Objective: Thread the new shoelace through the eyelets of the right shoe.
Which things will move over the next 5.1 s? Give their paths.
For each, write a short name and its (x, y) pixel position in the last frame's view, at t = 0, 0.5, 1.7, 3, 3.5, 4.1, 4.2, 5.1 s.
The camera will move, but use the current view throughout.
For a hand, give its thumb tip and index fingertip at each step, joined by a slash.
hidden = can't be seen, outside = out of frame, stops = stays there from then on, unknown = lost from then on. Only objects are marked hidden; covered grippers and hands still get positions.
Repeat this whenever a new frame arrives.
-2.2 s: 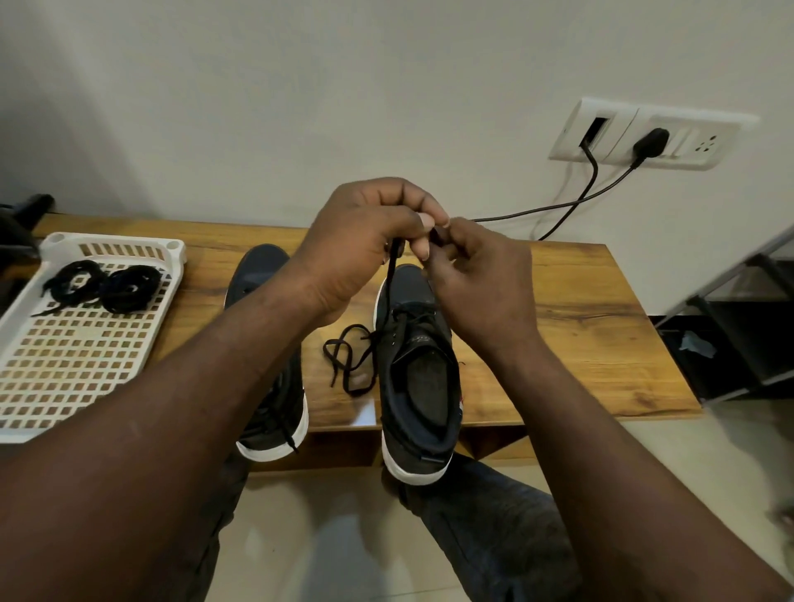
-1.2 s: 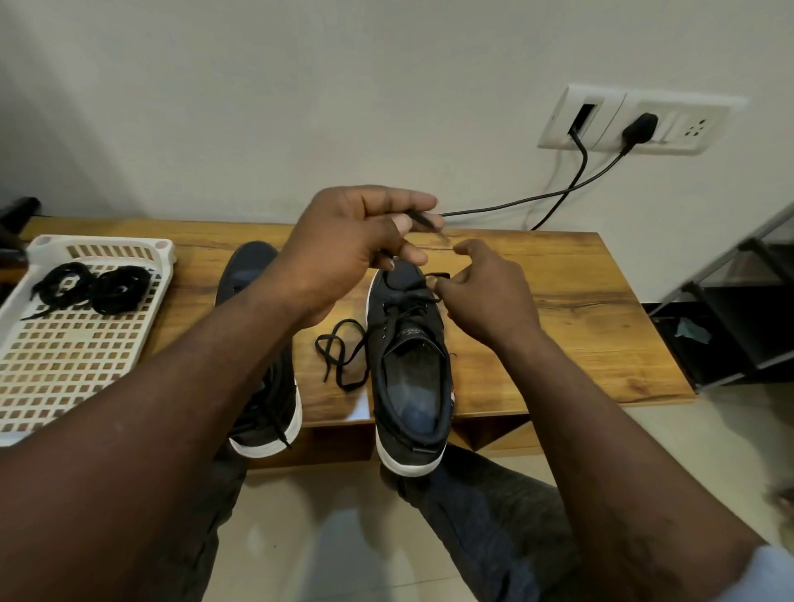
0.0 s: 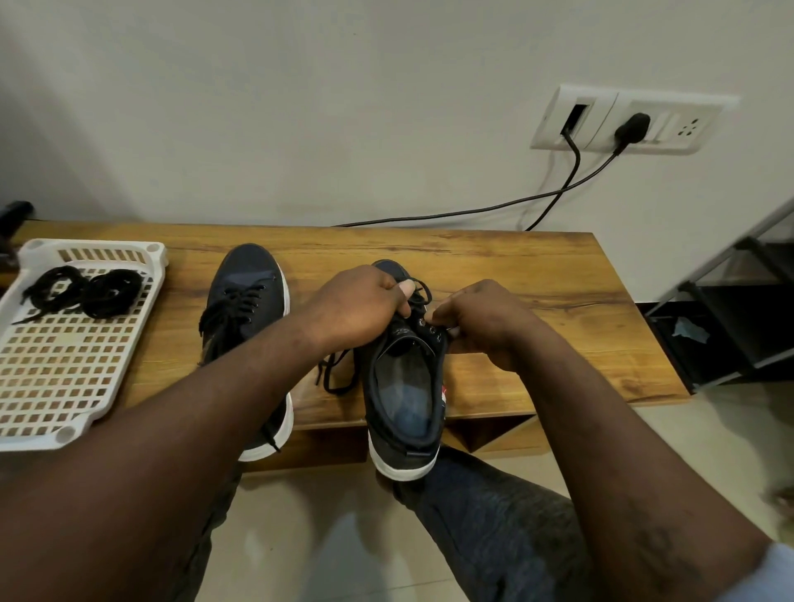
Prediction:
black shoelace: (416, 302) (419, 303) (419, 303) (402, 300) (399, 303) (404, 304) (403, 305) (407, 313)
left hand: (407, 283)/(411, 316) (412, 310)/(408, 319) (411, 317)/(404, 331) (416, 207)/(412, 160) (414, 235)/(415, 193) (416, 284)/(428, 249) (415, 284)/(428, 250) (390, 293)/(403, 275)

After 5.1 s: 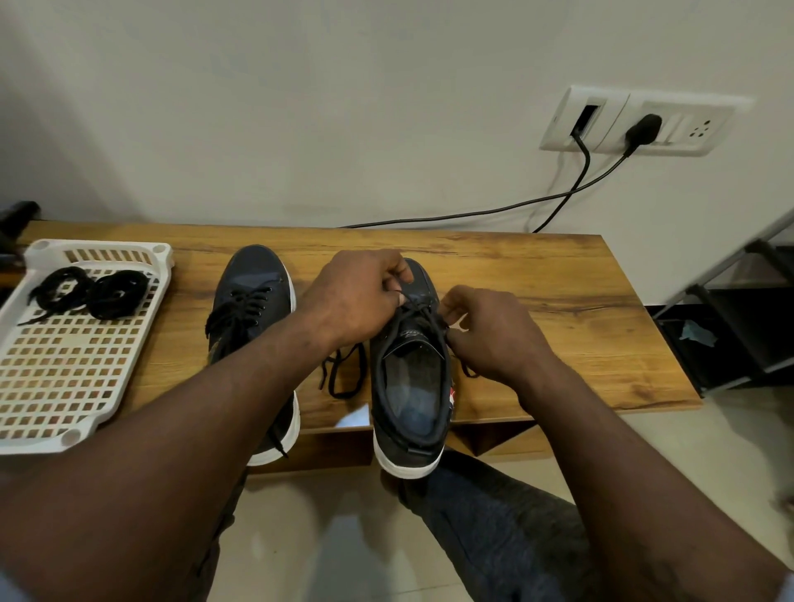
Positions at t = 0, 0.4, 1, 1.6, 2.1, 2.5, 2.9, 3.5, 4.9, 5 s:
black shoelace: (414, 317) (416, 317) (409, 313) (413, 317) (414, 317) (418, 315) (439, 309) (463, 252) (438, 250) (437, 251)
left hand: (397, 296)/(411, 277) (393, 305)/(398, 299) (374, 316)/(365, 326) (391, 319)/(388, 326) (381, 312)/(378, 322) (377, 306)/(372, 315) (374, 292)/(373, 299) (454, 232)/(462, 260) (417, 245)/(413, 266) (418, 249)/(410, 259)
right hand: (442, 328)/(440, 319) (460, 344)/(456, 345) (440, 317)/(441, 325) (436, 320)/(439, 335) (447, 327)/(451, 334) (449, 301)/(442, 314) (466, 265)/(466, 271) (500, 222)/(487, 235) (502, 214)/(491, 240) (509, 216)/(504, 238)

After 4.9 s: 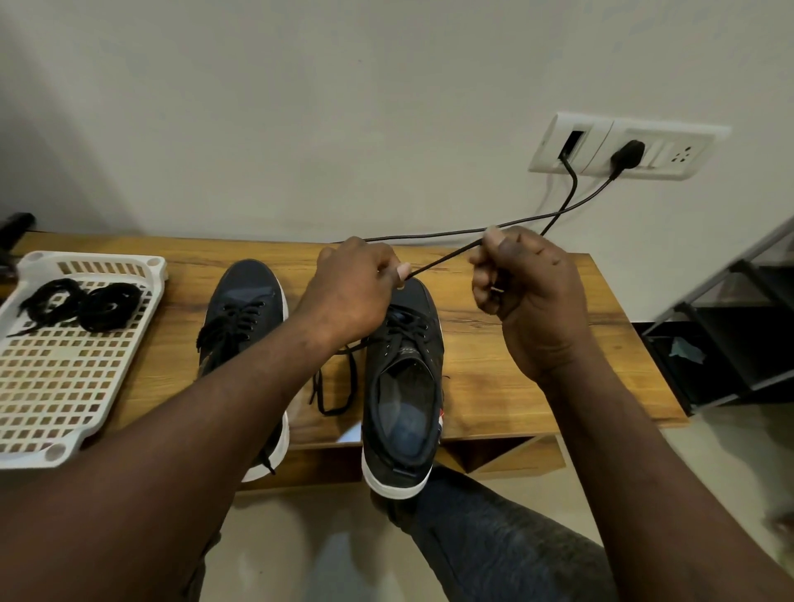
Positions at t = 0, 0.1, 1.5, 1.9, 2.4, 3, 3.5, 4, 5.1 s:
black shoelace: (428, 268) (427, 270) (380, 332) (380, 332) (383, 327) (413, 326) (403, 318) (399, 317) (385, 332)
left hand: (408, 263)/(404, 284) (409, 267)/(401, 276) (372, 332)/(373, 342) (370, 334)/(371, 343) (371, 339)/(377, 346) (341, 337)/(345, 339) (324, 345)/(321, 353) (340, 341)/(338, 348) (320, 341)/(315, 342)
right hand: (489, 236)/(477, 261) (495, 237)/(491, 259) (391, 334)/(395, 336) (389, 337)/(395, 338) (391, 344)/(398, 326) (476, 259)/(487, 241) (454, 269)/(459, 248) (451, 272)/(452, 245) (416, 337)/(424, 310)

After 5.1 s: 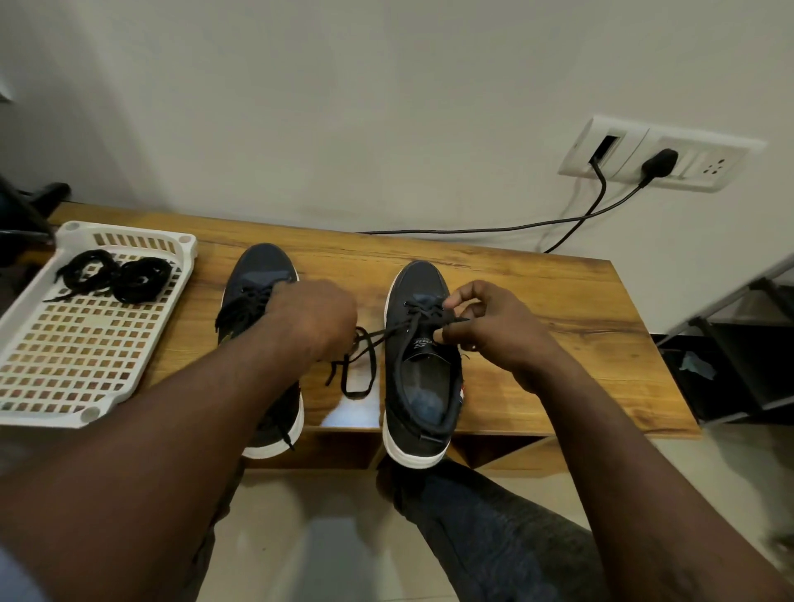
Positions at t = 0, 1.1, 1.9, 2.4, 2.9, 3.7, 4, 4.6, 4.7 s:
black shoelace: (409, 323) (420, 312) (420, 316) (425, 318) (427, 318) (416, 319) (404, 290) (402, 274) (458, 262)
left hand: (345, 327)/(340, 328) (377, 326)/(382, 327) (374, 337)/(373, 332) (395, 322)/(384, 324) (405, 327)/(401, 332) (409, 300)/(411, 309) (435, 237)/(446, 231) (422, 234)/(441, 230) (413, 228)/(433, 223)
right hand: (440, 330)/(449, 304) (457, 293)/(457, 283) (445, 324)/(445, 304) (439, 323)/(444, 310) (442, 319)/(452, 318) (436, 306)/(449, 313) (432, 271)/(434, 283) (465, 257)/(462, 263) (476, 285)/(479, 290)

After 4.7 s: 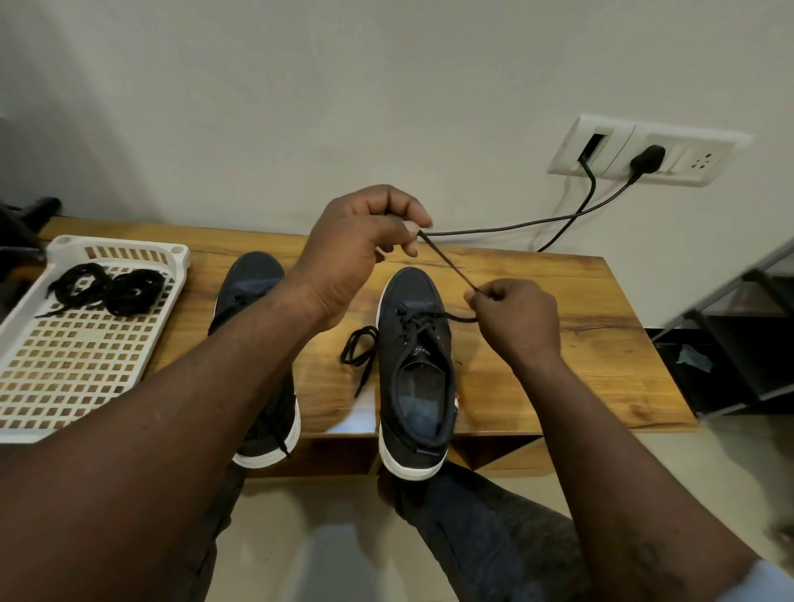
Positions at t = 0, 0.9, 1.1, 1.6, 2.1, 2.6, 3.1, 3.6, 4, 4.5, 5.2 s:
black shoelace: (449, 263) (444, 286) (425, 307) (442, 325) (441, 326) (453, 330) (437, 321) (429, 312) (425, 315) (440, 326) (449, 336)
left hand: (403, 232)/(422, 225) (432, 256)/(446, 255) (423, 264)/(427, 271) (432, 332)/(429, 340) (430, 326)/(430, 337) (427, 323)/(425, 334) (428, 322)/(424, 334) (443, 253)/(447, 240) (434, 279)/(443, 246) (446, 307)/(452, 278) (434, 323)/(439, 292)
right hand: (469, 286)/(472, 291) (439, 298)/(446, 301) (430, 309)/(457, 309) (455, 333)/(452, 341) (454, 329)/(448, 335) (504, 334)/(505, 347) (464, 335)/(458, 334) (458, 332)/(453, 334) (457, 335)/(451, 328) (462, 343)/(454, 327) (484, 354)/(483, 356)

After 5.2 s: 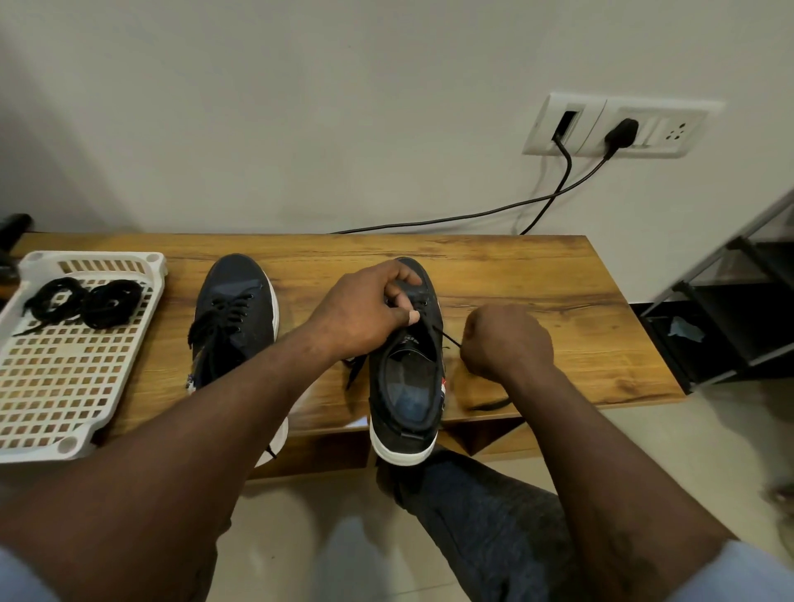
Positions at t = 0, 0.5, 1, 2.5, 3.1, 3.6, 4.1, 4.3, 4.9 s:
black shoelace: (432, 325) (411, 314) (406, 312) (407, 309) (433, 276) (426, 238) (422, 244) (415, 244) (420, 255)
left hand: (414, 314)/(418, 282) (389, 317)/(379, 325) (381, 307)/(373, 325) (343, 200)/(367, 179) (429, 249)/(438, 238) (427, 253)/(433, 224) (419, 243)/(428, 220) (385, 238)/(390, 243) (403, 290)/(380, 276)
right hand: (468, 341)/(467, 343) (444, 317)/(440, 320) (436, 321)/(444, 342) (476, 235)/(465, 242) (455, 233)/(442, 250) (449, 237)/(437, 255) (443, 244)/(440, 261) (449, 246)/(445, 255) (481, 232)/(468, 217)

